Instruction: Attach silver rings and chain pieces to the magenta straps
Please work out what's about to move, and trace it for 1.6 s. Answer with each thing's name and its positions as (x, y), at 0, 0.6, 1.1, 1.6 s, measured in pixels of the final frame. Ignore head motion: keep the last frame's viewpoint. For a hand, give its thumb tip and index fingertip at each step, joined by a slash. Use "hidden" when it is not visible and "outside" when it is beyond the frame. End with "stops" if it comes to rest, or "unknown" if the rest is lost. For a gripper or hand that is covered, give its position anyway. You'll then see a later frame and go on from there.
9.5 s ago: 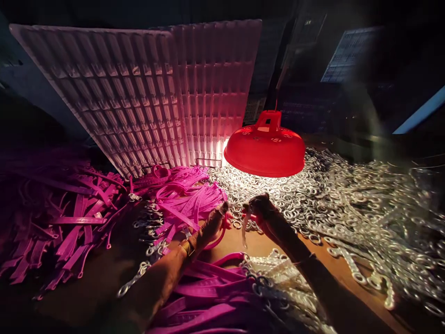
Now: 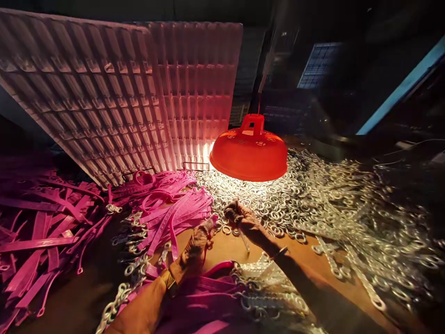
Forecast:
magenta strap: hidden hidden (210, 275) outside

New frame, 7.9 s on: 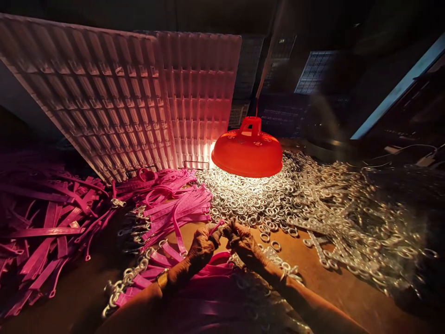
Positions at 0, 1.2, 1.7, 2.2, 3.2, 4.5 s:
magenta strap: (214, 231) hidden (204, 254) (200, 258) (168, 304) (189, 269)
silver chain piece: hidden (235, 234) hidden hidden (254, 318) (258, 268)
right hand: (224, 232)/(226, 234) (226, 205)/(228, 207) (226, 217)/(226, 222) (221, 222)/(222, 222) outside (314, 234)/(308, 232)

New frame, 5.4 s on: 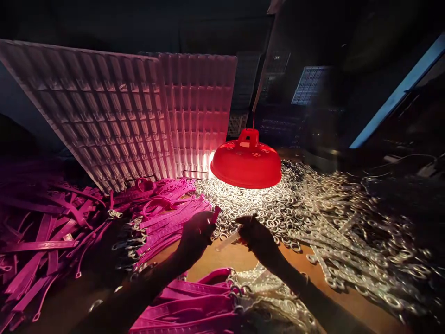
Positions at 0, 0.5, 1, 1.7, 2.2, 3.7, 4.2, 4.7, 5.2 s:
magenta strap: (213, 220) (198, 214) (184, 209) (210, 242) hidden (212, 247) (211, 246) (214, 247) (217, 248)
silver chain piece: (229, 241) (233, 205) hidden hidden hidden hidden hidden (245, 233) hidden
silver ring: hidden hidden hidden (225, 231) (222, 231) (225, 237) (222, 241) (227, 237) (230, 234)
right hand: (239, 226)/(237, 222) (228, 206)/(225, 201) (229, 197)/(223, 191) (229, 230)/(224, 227) (225, 236)/(221, 228) (228, 235)/(228, 241) (225, 243)/(227, 247) (237, 219)/(239, 221) unknown

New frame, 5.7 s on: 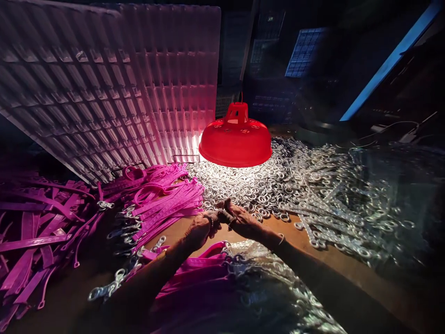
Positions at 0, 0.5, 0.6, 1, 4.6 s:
magenta strap: (198, 239) (171, 276) (175, 279) (178, 295) hidden
left hand: (221, 216)/(219, 223) (238, 292)/(224, 310) (240, 304)/(229, 325) (237, 319)/outside (208, 221)/(207, 209)
right hand: (219, 214)/(221, 216) (235, 314)/(239, 307) (236, 320)/(239, 317) outside/(230, 318) (238, 205)/(238, 207)

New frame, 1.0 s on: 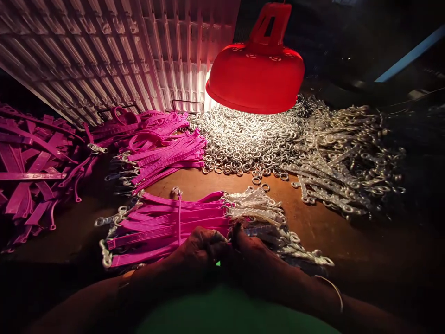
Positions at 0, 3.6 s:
left hand: (235, 245)/(227, 262) (211, 169)/(210, 158)
right hand: (227, 255)/(225, 245) (244, 157)/(243, 159)

